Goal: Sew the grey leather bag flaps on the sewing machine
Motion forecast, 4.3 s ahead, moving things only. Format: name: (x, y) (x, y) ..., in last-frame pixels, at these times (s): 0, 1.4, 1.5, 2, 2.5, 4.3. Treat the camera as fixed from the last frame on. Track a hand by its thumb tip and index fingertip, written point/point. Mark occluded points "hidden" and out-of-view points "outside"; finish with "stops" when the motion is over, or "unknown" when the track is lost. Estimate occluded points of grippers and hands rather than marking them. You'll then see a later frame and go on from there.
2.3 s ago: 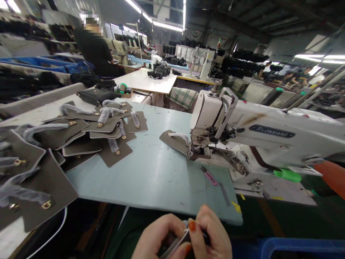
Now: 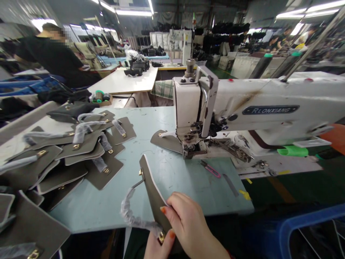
grey leather bag flap with plastic-wrapped handle: (157, 204) (165, 151) (168, 144) (174, 146) (174, 142) (166, 138)
right hand: (165, 205)/(168, 215) (181, 165)/(185, 181) (183, 159)/(184, 173) (185, 152)/(182, 164) (184, 154)/(184, 165) (181, 151)/(177, 159)

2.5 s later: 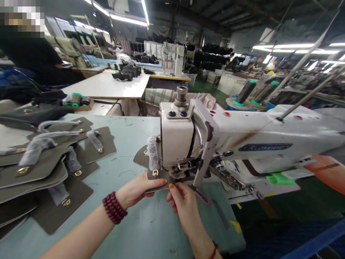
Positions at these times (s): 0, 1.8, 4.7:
grey leather bag flap with plastic-wrapped handle: (160, 167) (150, 162) (151, 196)
left hand: (167, 180)/(167, 183) (165, 175)/(165, 182) (154, 214)/(151, 196)
right hand: (171, 183)/(170, 196) (167, 178)/(162, 188) (185, 196)/(180, 190)

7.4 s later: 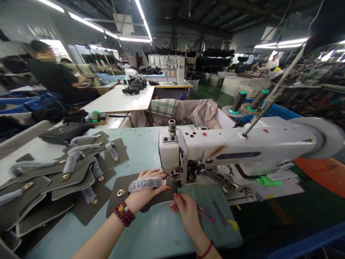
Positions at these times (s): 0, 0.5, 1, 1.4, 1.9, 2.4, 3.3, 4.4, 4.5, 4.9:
grey leather bag flap with plastic-wrapped handle: (143, 192) (143, 188) (149, 182) (151, 188) (144, 183) (145, 183) (152, 206) (147, 219) (149, 221) (177, 227)
left hand: (167, 187)/(166, 176) (166, 179)/(163, 178) (166, 172)/(161, 175) (165, 203)/(169, 197) (169, 182)/(171, 192) (169, 177)/(165, 192) (170, 180)/(175, 194) unknown
right hand: (176, 193)/(172, 204) (175, 187)/(171, 199) (174, 179)/(169, 189) (174, 179)/(169, 189) (175, 182)/(170, 192) (173, 200)/(168, 211) (179, 202)/(178, 213) (169, 183)/(165, 192) (170, 184)/(165, 191) (173, 183)/(173, 193)

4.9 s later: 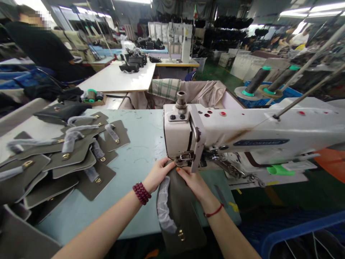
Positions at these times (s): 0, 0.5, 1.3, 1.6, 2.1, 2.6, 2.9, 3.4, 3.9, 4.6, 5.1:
grey leather bag flap with plastic-wrapped handle: (181, 210) (175, 203) (174, 203) (174, 197) (171, 188) (171, 183) (171, 183) (162, 176) (161, 176) (161, 173) hidden
right hand: (177, 168)/(177, 177) (182, 190)/(178, 198) (182, 181)/(178, 190) (180, 174)/(177, 183) (179, 167)/(174, 174) (180, 167)/(178, 177) (180, 167)/(178, 176) (178, 166)/(173, 174) (178, 166)/(173, 174) (177, 165)/(171, 173) (175, 168)/(169, 174)

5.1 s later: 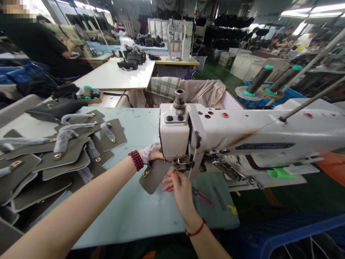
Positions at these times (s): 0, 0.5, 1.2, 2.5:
right hand: (173, 170)/(167, 176) (173, 184)/(167, 188) (176, 172)/(172, 178) (173, 171)/(169, 178)

